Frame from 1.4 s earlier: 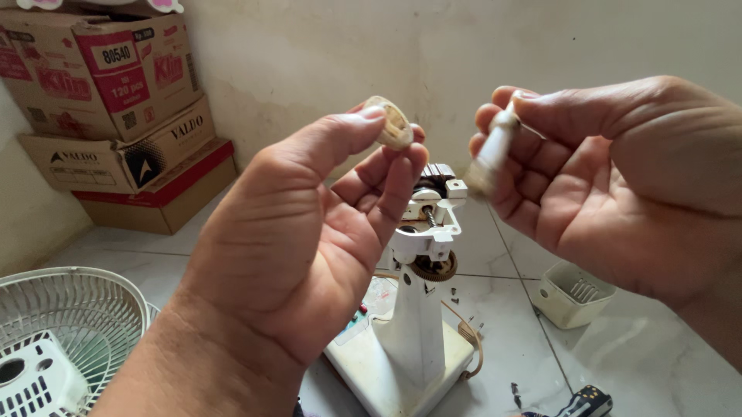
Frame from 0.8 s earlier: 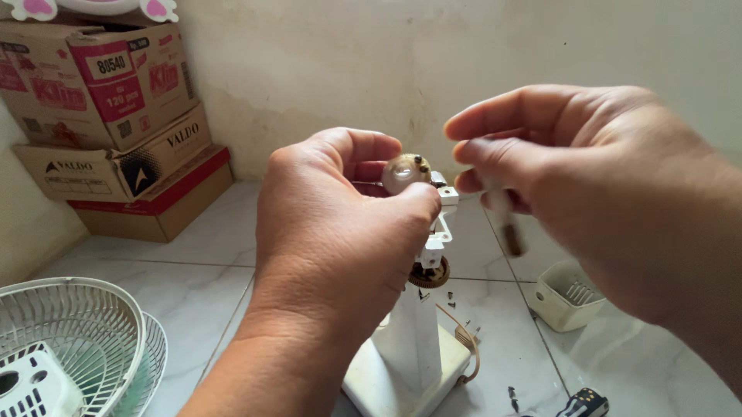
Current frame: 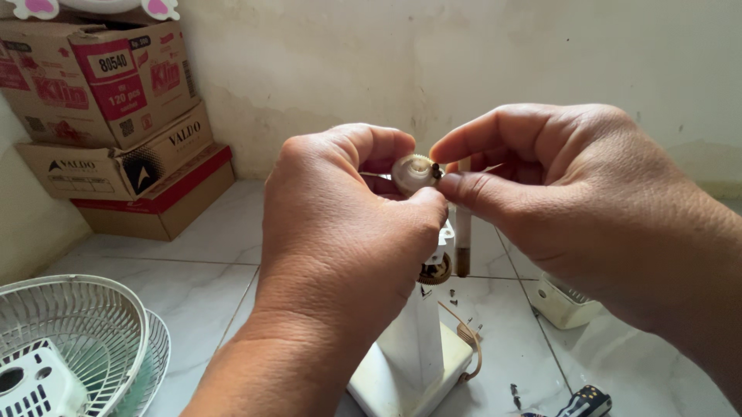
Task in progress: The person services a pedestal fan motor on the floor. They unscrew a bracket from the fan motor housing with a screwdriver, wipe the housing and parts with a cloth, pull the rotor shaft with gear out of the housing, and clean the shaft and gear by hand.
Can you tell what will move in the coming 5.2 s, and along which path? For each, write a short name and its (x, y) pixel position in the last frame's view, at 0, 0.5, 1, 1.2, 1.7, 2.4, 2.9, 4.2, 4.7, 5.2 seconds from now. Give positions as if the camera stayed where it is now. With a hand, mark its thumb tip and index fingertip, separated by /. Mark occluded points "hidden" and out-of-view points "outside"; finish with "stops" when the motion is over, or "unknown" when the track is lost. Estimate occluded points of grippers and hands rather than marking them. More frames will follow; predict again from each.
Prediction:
small cream plastic gear: (416, 175) (415, 176) (422, 177) (423, 178) (429, 180) (431, 181) (433, 182) (430, 165) (440, 174) (443, 179)
white plastic shaft with brown splined tip: (463, 225) (463, 226) (474, 234) (473, 238) (470, 236) (472, 231) (474, 232) (492, 212) (497, 223) (491, 223)
left hand: (435, 186)/(417, 154) (437, 190)/(419, 154) (446, 190)/(425, 151) (448, 191)/(425, 154) (454, 191)/(431, 155) (457, 193)/(433, 152) (461, 198)/(437, 157) (397, 147)/(425, 151) (423, 167)/(460, 155) (407, 162)/(445, 173)
right hand: (453, 182)/(442, 165) (450, 180)/(446, 172) (456, 178)/(456, 182) (456, 180)/(456, 186) (466, 172)/(457, 184) (466, 173)/(455, 186) (468, 172)/(457, 190) (469, 150)/(463, 152) (453, 166)/(467, 170) (448, 163)/(464, 174)

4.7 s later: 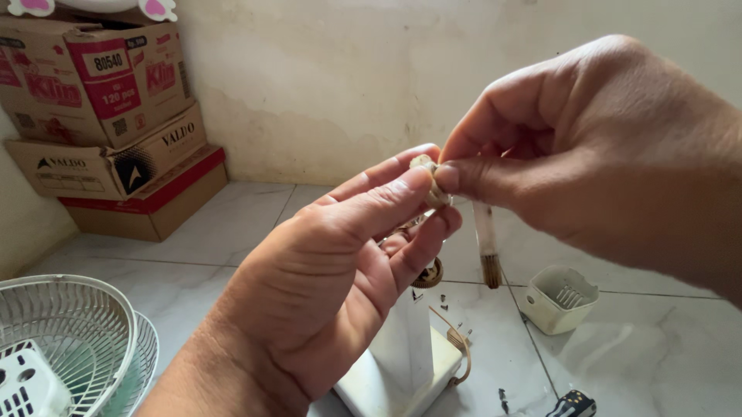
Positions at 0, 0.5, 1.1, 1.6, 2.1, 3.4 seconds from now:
small cream plastic gear: (430, 181) (433, 185) (413, 177) (425, 172) (420, 176) (423, 162)
white plastic shaft with brown splined tip: (485, 229) (479, 229) (493, 116) (463, 117) (454, 117) (474, 93)
left hand: (413, 174)/(449, 163) (398, 168)/(435, 180) (375, 152)/(416, 179) (381, 142)/(420, 173) (379, 147)/(413, 177) (380, 150)/(419, 172)
right hand: (443, 173)/(457, 178) (438, 170)/(454, 182) (534, 57)/(509, 57) (516, 37)/(513, 27) (497, 54)/(495, 61) (520, 23)/(524, 41)

